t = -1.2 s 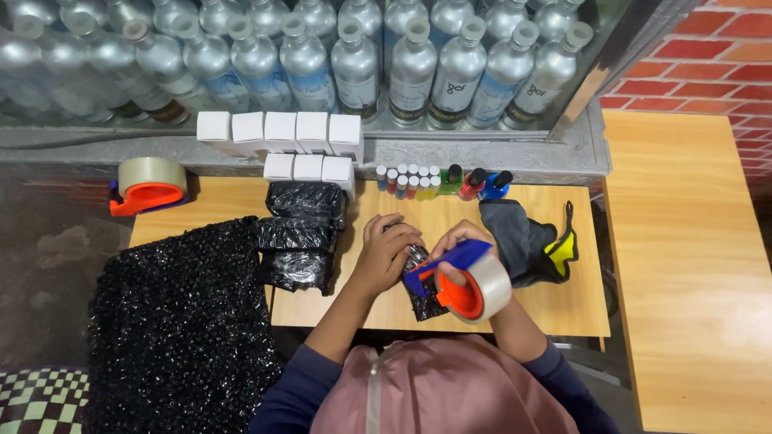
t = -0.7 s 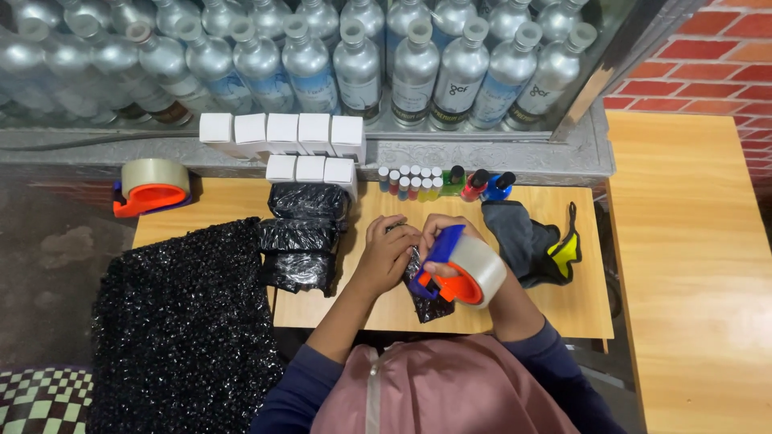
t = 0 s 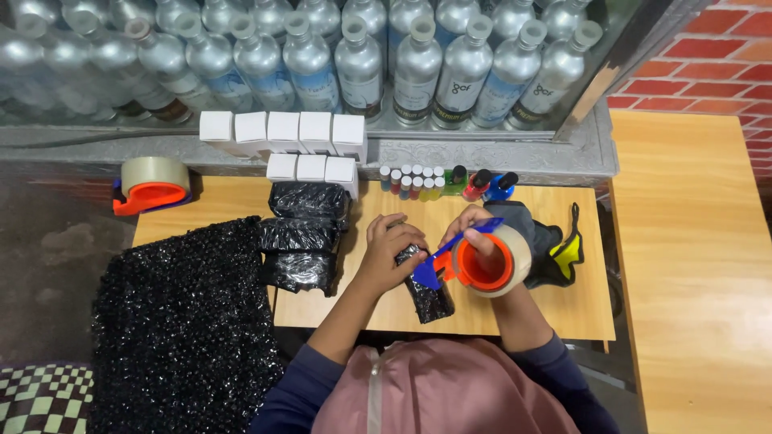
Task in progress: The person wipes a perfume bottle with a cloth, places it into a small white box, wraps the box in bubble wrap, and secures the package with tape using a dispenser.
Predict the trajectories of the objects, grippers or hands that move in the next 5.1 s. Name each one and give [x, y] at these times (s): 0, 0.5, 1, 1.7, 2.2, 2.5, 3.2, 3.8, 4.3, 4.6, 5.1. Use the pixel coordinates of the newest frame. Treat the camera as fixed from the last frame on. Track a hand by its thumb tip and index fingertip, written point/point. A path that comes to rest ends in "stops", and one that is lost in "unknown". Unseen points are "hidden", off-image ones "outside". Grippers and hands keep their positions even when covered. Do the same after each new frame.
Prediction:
blue and orange tape dispenser: [480, 258] [471, 263] [479, 272] [474, 278] [487, 260] [486, 263] [477, 277] [470, 262] [469, 271] [516, 269] [507, 236]
black bubble-wrapped box: [422, 278] [423, 280] [422, 279] [419, 266] [416, 260] stops
left hand: [427, 256]/[424, 248] [427, 259]/[424, 250] [426, 257]/[424, 249] [414, 237]/[422, 240] [419, 245]/[420, 243] [433, 280]/[422, 242] [430, 279]/[427, 237] [429, 281]/[429, 238] [434, 280]/[429, 236] [428, 277]/[428, 238] [429, 260]/[437, 245]
right hand: [464, 228]/[460, 229] [433, 263]/[440, 246] [445, 275]/[449, 257] [478, 262]/[471, 247] [503, 235]/[481, 236] [506, 234]/[486, 238] [475, 253]/[477, 241] [431, 258]/[443, 240] [425, 282]/[437, 257] [499, 264]/[487, 250] [484, 232]/[492, 218]

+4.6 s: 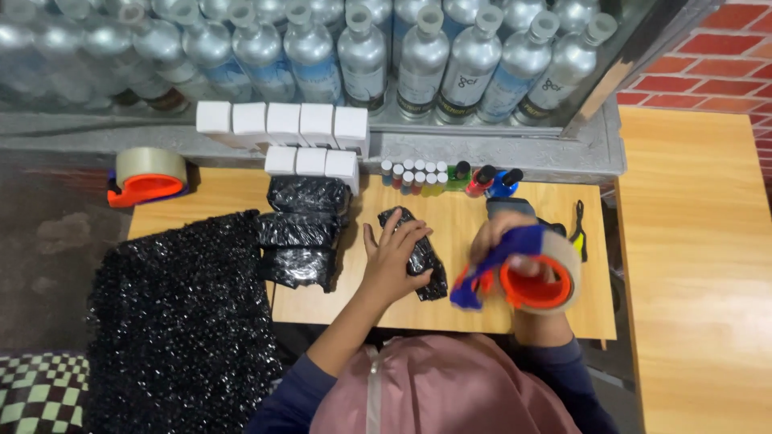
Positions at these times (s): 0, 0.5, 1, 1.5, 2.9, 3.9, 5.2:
blue and orange tape dispenser: [523, 269] [512, 233] [475, 256] [465, 247] [460, 235] [467, 238] [453, 251]
black bubble-wrapped box: [414, 254] [415, 254] [419, 254] [418, 256] [405, 270] [404, 257] [404, 246]
left hand: [430, 273]/[430, 233] [431, 257]/[440, 241] [401, 236]/[394, 203] [394, 243]/[407, 219] [401, 260]/[386, 248] [393, 245]/[380, 239] [454, 292]/[457, 253]
right hand: [506, 263]/[493, 248] [488, 229]/[497, 214] [451, 253]/[471, 232] [451, 256]/[456, 236] [466, 255]/[454, 245] [486, 240]/[491, 230] [464, 219]/[469, 212]

